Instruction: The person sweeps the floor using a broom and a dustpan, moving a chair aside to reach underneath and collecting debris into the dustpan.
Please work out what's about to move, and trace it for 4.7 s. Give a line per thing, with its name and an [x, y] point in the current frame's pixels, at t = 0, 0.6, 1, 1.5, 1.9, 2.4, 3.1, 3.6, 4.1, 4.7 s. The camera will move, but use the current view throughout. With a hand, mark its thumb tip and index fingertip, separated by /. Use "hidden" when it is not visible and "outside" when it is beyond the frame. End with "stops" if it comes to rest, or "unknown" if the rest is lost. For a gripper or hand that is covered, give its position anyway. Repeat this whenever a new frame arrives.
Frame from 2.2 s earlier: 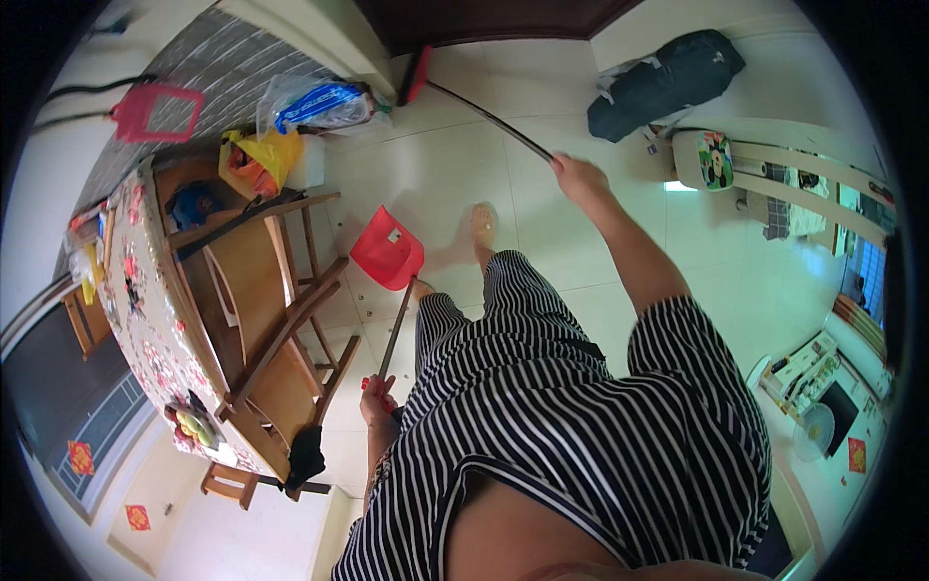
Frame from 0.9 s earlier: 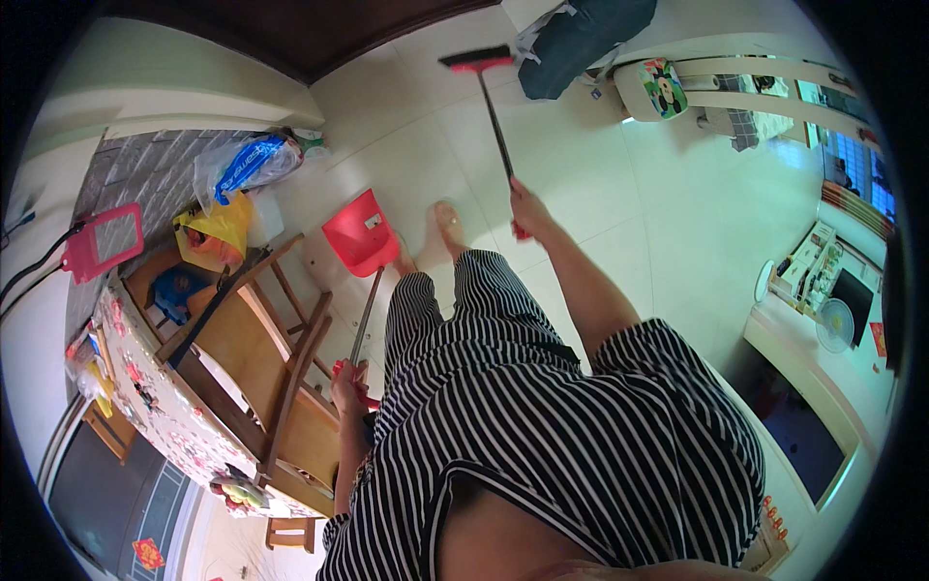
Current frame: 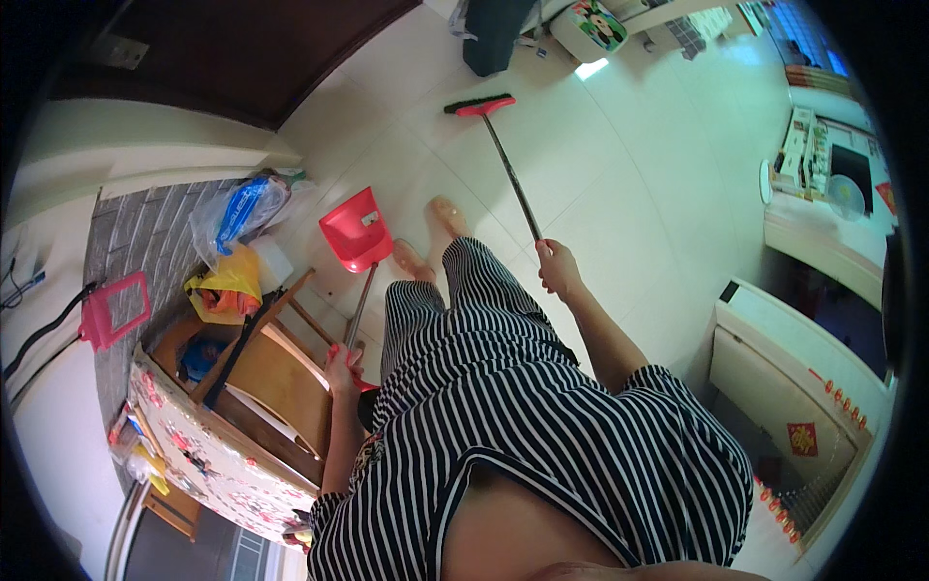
red broom with metal handle: [493, 137] [496, 136] [415, 171] [553, 167] [436, 194] [443, 200] [530, 224] [494, 265] [616, 205] [543, 270]
red long-handled dustpan: [359, 237] [345, 246] [348, 264] [355, 280] [326, 251] [337, 259] [374, 302] [397, 289] [401, 278] [421, 251]
left hand: [339, 342]/[341, 345] [327, 357]/[329, 357] [327, 379]/[333, 383] [345, 382]/[350, 385] [323, 375]/[327, 371] [336, 386]/[337, 383] [379, 408]/[381, 407] [398, 409]/[400, 409] [406, 390]/[406, 388] [396, 352]/[401, 353]
right hand: [540, 241]/[536, 247] [557, 277]/[555, 272] [503, 214]/[498, 210] [616, 258]/[615, 256] [559, 273]/[555, 261] [537, 243]/[533, 238] [619, 308]/[614, 298] [595, 286]/[588, 279] [679, 284]/[678, 278] [638, 307]/[635, 301]

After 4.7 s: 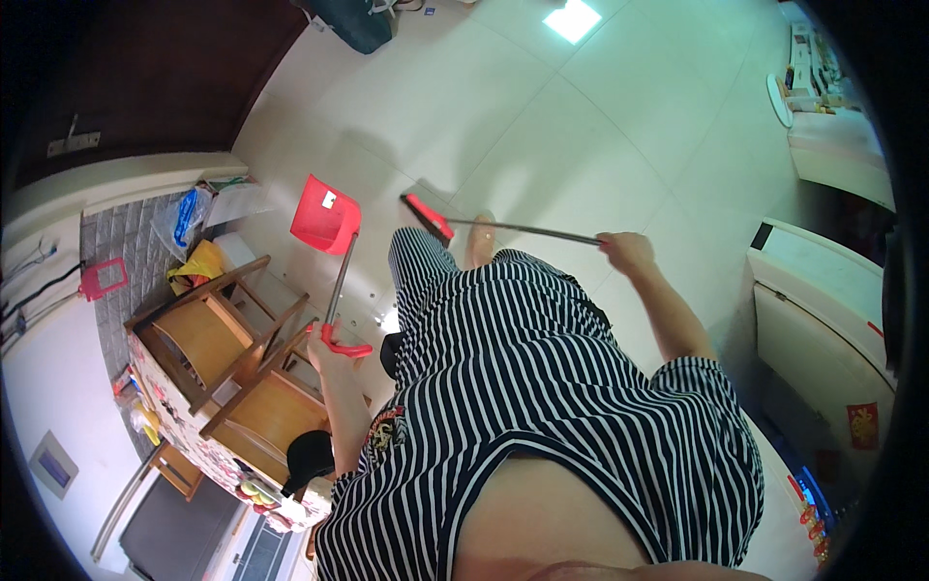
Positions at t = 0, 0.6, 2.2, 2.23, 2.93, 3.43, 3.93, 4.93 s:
red broom with metal handle: [475, 222] [549, 103] [545, 47] [549, 44] [590, 41] outside outside outside
red long-handled dustpan: [328, 222] [326, 196] [376, 99] [376, 97] [437, 46] [482, 26] [514, 6] [556, 6]
left hand: [315, 323]/[322, 325] [305, 283]/[309, 287] [322, 171]/[327, 176] [322, 169]/[328, 175] [354, 116]/[354, 122] [386, 72]/[388, 76] [448, 33]/[449, 36] [490, 6]/[480, 18]
right hand: [607, 246]/[603, 241] [672, 226]/[673, 223] [636, 126]/[637, 132] [638, 127]/[639, 134] [679, 128]/[678, 137] [658, 50]/[656, 57] [695, 59]/[692, 66] [692, 31]/[690, 39]

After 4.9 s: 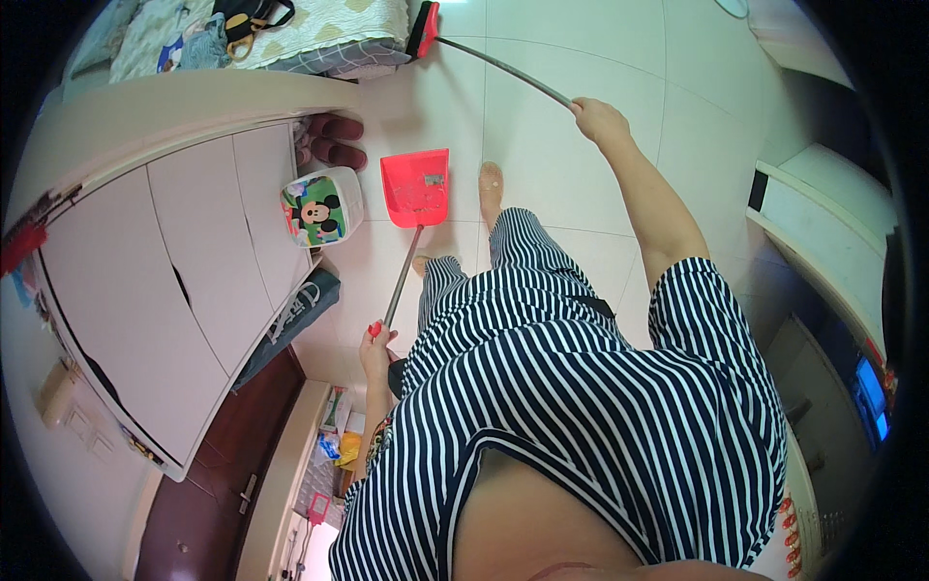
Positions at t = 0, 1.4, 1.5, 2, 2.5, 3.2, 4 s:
red broom with metal handle: [463, 48] [567, 192] [572, 204] [515, 190] [488, 267] [423, 305] [592, 310]
red long-handled dustpan: [417, 195] [443, 92] [453, 90] [535, 63] [572, 92] [584, 137] [659, 161]
left hand: [383, 325]/[383, 322] [307, 123]/[308, 123] [321, 104]/[321, 105] [438, 18]/[431, 22] [490, 19]/[478, 23] [515, 51]/[500, 51] [602, 73]/[589, 73]
right hand: [576, 105]/[578, 107] [553, 322]/[552, 324] [539, 340]/[540, 340] [476, 325]/[479, 327] [325, 328]/[330, 335] [405, 297]/[405, 300] [478, 385]/[468, 373]

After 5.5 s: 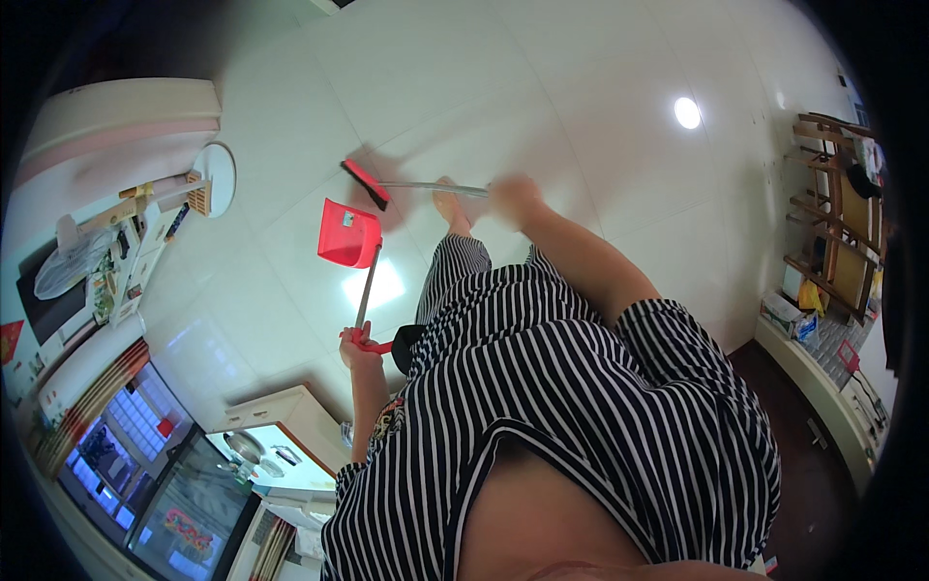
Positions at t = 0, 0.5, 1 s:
red broom with metal handle: [405, 186] [601, 148] outside
red long-handled dustpan: [351, 240] [358, 212] [510, 75]
left hand: [346, 326]/[352, 327] [341, 308]/[349, 309] [437, 174]/[461, 182]
right hand: [506, 200]/[507, 199] [673, 281]/[673, 272] [695, 70]/[684, 67]

